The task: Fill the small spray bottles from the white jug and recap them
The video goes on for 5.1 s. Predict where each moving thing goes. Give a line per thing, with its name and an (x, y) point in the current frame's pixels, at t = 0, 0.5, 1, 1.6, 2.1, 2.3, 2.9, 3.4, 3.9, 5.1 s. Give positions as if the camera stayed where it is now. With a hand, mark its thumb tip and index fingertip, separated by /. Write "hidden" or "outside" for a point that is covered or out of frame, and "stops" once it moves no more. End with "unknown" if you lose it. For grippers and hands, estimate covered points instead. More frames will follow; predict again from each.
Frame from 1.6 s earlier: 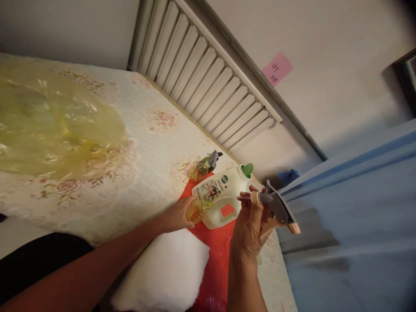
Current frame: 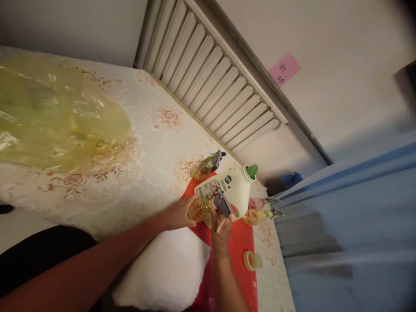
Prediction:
clear yellow spray bottle: (199, 211) (198, 211) (198, 211) (198, 210) (198, 210) (199, 211) (197, 211) (222, 240) outside outside
grey trigger spray head with tube: (221, 206) (218, 205) (217, 202) (216, 200) (217, 199) (217, 199) (217, 200) (261, 222) (316, 288) (323, 295)

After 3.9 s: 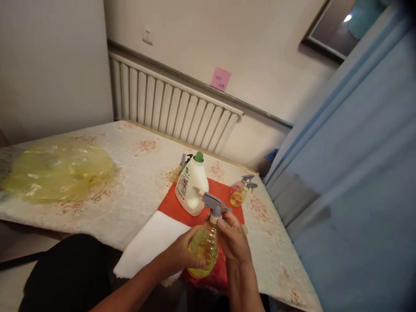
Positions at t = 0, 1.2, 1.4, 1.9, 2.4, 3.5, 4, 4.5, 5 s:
clear yellow spray bottle: (203, 250) (209, 258) (208, 257) (207, 256) (206, 256) (206, 255) (203, 251) (203, 250) (203, 242)
grey trigger spray head with tube: (215, 206) (224, 210) (222, 208) (222, 208) (221, 208) (225, 210) stops
left hand: (208, 267)/(212, 232) (213, 276)/(219, 242) (212, 275)/(219, 242) (211, 273)/(217, 238) (211, 271)/(217, 240) (212, 271)/(214, 238) (210, 267)/(211, 236) (207, 266)/(209, 236) (208, 252)/(206, 231)
right hand: (219, 221)/(214, 213) (229, 226)/(225, 219) (229, 225)/(223, 217) (223, 226)/(221, 216) (224, 225)/(218, 214) (223, 227)/(219, 216) (220, 225)/(218, 215) (222, 223)/(218, 216) (216, 219)/(218, 217)

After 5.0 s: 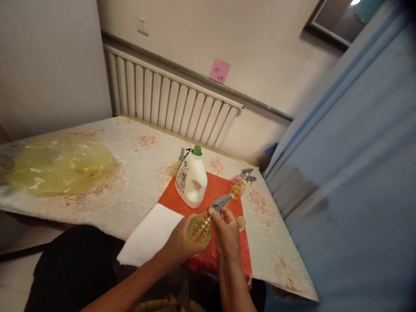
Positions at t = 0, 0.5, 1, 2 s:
left hand: (204, 240)/(203, 221) (203, 240)/(198, 217) stops

